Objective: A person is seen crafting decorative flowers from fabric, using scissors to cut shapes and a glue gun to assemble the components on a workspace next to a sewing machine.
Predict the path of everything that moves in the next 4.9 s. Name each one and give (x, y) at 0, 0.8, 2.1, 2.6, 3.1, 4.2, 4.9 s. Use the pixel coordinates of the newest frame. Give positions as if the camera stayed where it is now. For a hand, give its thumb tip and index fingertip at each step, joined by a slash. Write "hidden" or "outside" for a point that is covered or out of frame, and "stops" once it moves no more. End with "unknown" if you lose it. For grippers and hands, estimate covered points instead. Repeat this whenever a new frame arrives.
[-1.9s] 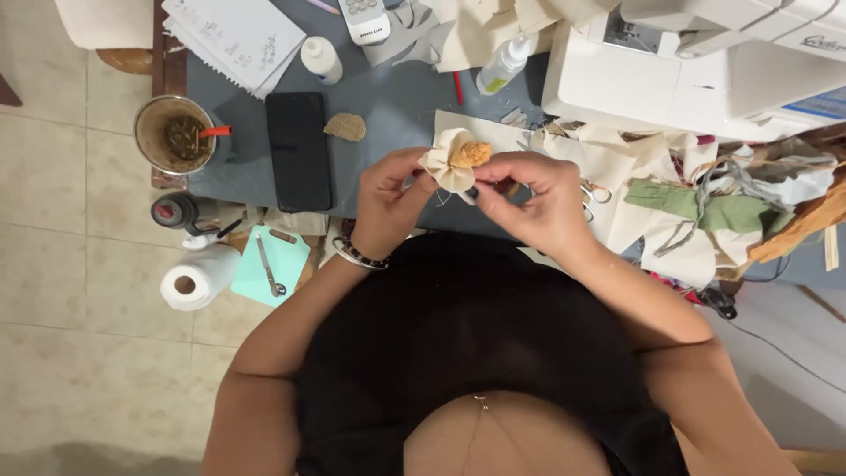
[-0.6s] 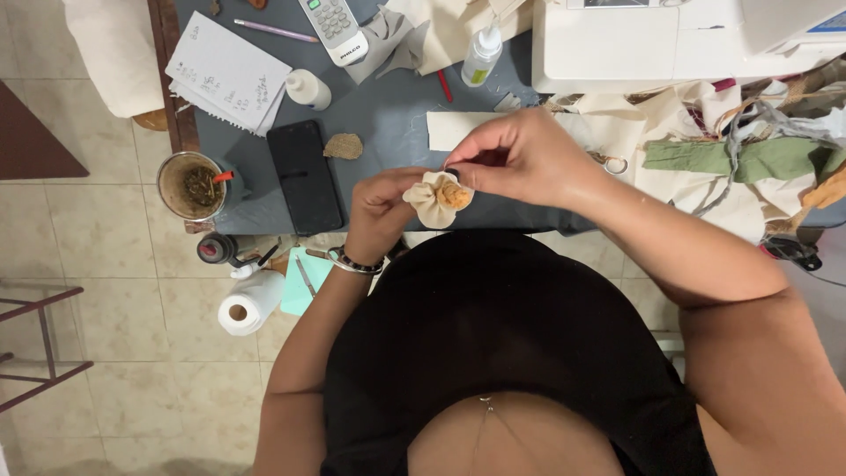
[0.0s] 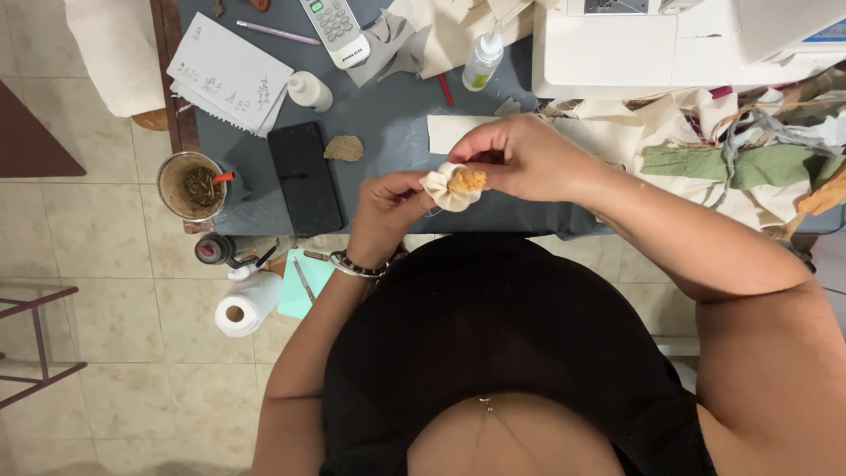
cream and orange fabric flower on a stick: (453, 186) (462, 195) (451, 201) (454, 217) (450, 258) (444, 255) (471, 270)
left hand: (443, 192)/(437, 181) (453, 200)/(443, 186) (443, 202)/(442, 188) (435, 217)/(440, 197) (429, 236)/(441, 232) (430, 244)/(442, 233) (450, 245)/(463, 249)
right hand: (463, 170)/(446, 168) (463, 206)/(447, 189) (467, 205)/(473, 188) (487, 205)/(477, 192) (465, 228)/(458, 230) (481, 240)/(481, 239) (483, 264)/(486, 257)

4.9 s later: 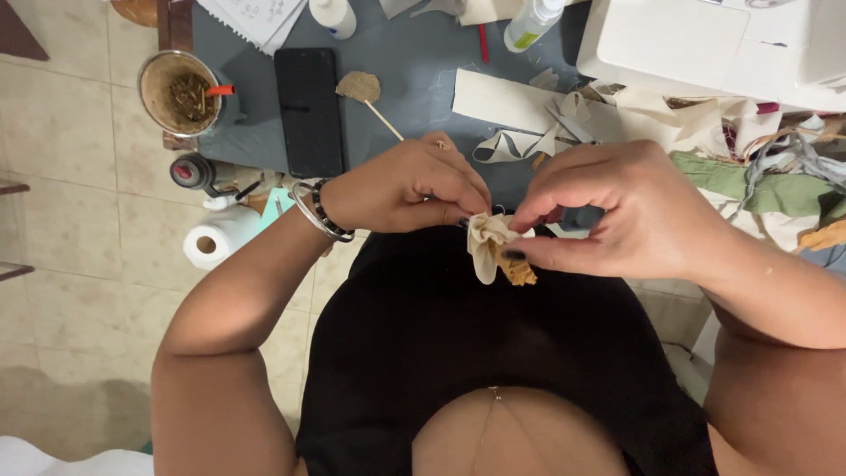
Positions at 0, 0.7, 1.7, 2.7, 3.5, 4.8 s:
cream and orange fabric flower on a stick: (494, 247) (494, 262) (496, 264) (499, 127) (499, 118) (203, 222)
left hand: (473, 216)/(486, 223) (482, 235)/(489, 244) (485, 233)/(491, 241) (479, 137)/(479, 123) (485, 152)/(482, 152) (184, 218)/(190, 177)
right hand: (513, 244)/(518, 236) (499, 263)/(502, 243) (501, 258)/(501, 249) (527, 189)/(531, 177) (535, 138)/(545, 134) (654, 143)/(667, 142)

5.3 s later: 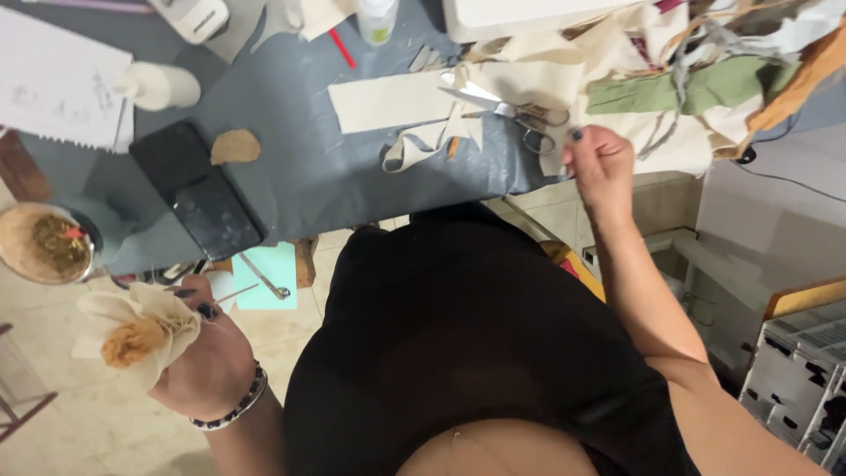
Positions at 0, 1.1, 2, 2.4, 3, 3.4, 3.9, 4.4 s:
cream and orange fabric flower on a stick: (137, 336) (248, 280) (333, 249) (346, 250) (375, 232) (418, 225) (595, 255) (603, 220)
thin white thread: hidden hidden hidden hidden hidden hidden (553, 254) (571, 256)
left hand: (125, 343)/(113, 286) (274, 281)/(262, 284) (335, 263)/(337, 255) (348, 261)/(354, 257) (370, 246)/(374, 242) (400, 240)/(386, 241) (566, 262)/(569, 261) (569, 220)/(574, 215)
right hand: (576, 129)/(565, 163) outside/(530, 42) outside outside outside (691, 199)/(688, 199) (562, 269)/(561, 263) (586, 285)/(587, 282)

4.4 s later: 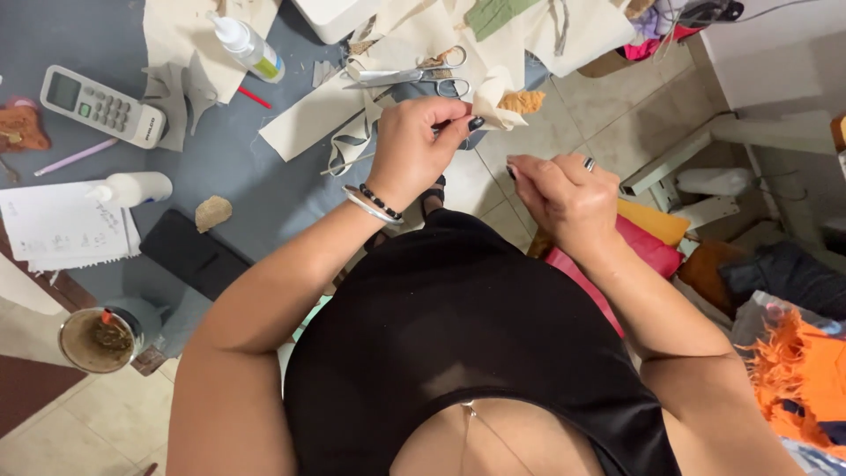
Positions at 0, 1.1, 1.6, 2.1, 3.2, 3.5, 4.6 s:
cream and orange fabric flower on a stick: (497, 102) (495, 112) (496, 123) (492, 86) (486, 86) (496, 82) (494, 69)
thin white thread: (494, 152) hidden (454, 69) (472, 143) (475, 138) (476, 136) hidden
left hand: (467, 118)/(470, 112) (467, 126)/(477, 137) (449, 131)/(470, 126) (465, 102)/(467, 99) (448, 107)/(454, 101) (460, 101)/(467, 96) (461, 91)/(470, 82)
right hand: (523, 171)/(521, 167) (522, 87)/(491, 112) (494, 66)/(493, 72) (490, 161)/(487, 156) (493, 122)/(486, 128) (502, 143)/(497, 147) (495, 117)/(501, 121)

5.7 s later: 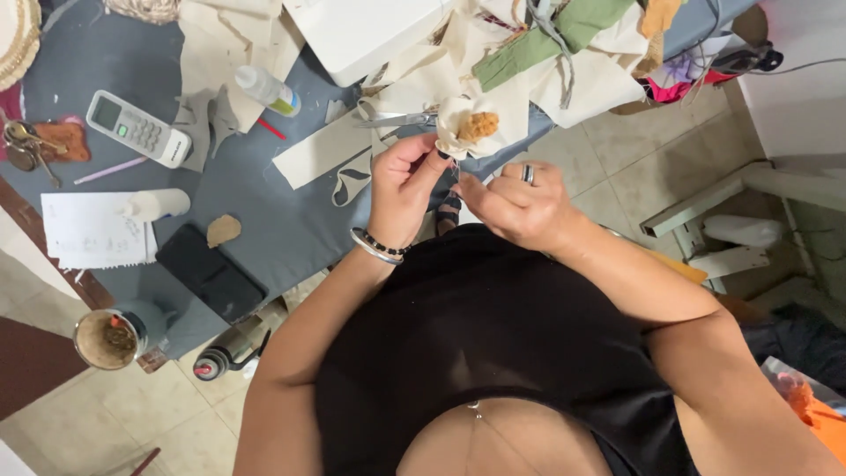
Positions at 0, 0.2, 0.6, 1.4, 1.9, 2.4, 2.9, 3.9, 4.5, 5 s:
cream and orange fabric flower on a stick: (464, 127) (453, 130) (424, 127) (367, 117) (334, 86) (359, 53) (375, 52) (349, 55) (369, 46) (386, 55)
silver metal scissors: (407, 120) (407, 120) (407, 120) (433, 121) (525, 160) (432, 101) (426, 92) (447, 134) (460, 116) (481, 13)
thin white thread: (455, 172) (446, 169) (431, 174) hidden hidden hidden hidden hidden hidden hidden
left hand: (448, 146)/(453, 141) (437, 143)/(446, 141) (416, 152)/(421, 145) (378, 149)/(374, 146) (347, 129)/(349, 125) (374, 105)/(370, 94) (390, 120)/(380, 98) (358, 93)/(358, 79) (360, 80)/(370, 75) (363, 90)/(369, 85)
right hand: (466, 185)/(461, 185) (454, 183)/(449, 183) (415, 276)/(416, 269) (468, 123)/(453, 116) (514, 181)/(517, 153) (431, 131)/(473, 60) (437, 107)/(489, 59) (498, 168)/(507, 169) (499, 155)/(525, 144) (426, 101)/(420, 25)

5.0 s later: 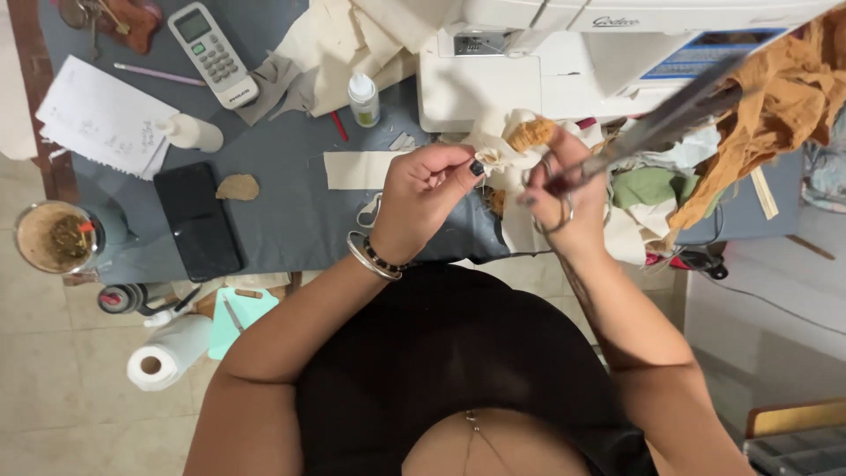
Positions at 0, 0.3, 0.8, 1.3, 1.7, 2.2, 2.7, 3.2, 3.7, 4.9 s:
cream and orange fabric flower on a stick: (509, 145) (511, 161) (519, 171) (488, 168) (446, 171) (409, 125) (439, 85) (491, 178) (464, 97) (468, 80)
silver metal scissors: (601, 161) (584, 147) (602, 172) (620, 182) (502, 193) (529, 219) stops
thin white thread: hidden hidden hidden (470, 217) (465, 204) (457, 186) (449, 167) (450, 153) (451, 142) (461, 143)
left hand: (481, 165)/(486, 162) (485, 185)/(488, 173) (462, 204)/(489, 182) (463, 198)/(466, 194) (443, 205)/(430, 206) (413, 169)/(415, 168) (418, 130)/(421, 123) (463, 177)/(463, 172) (430, 130)/(434, 129) (438, 117)/(442, 101)
right hand: (519, 197)/(540, 134) (491, 188)/(499, 153) (493, 179)/(514, 151) (527, 224)/(534, 185) (527, 207)/(527, 180) (517, 142)/(530, 165) (481, 168)/(478, 165) (463, 131)/(490, 129) (489, 154)/(487, 142) (480, 148)/(494, 144)

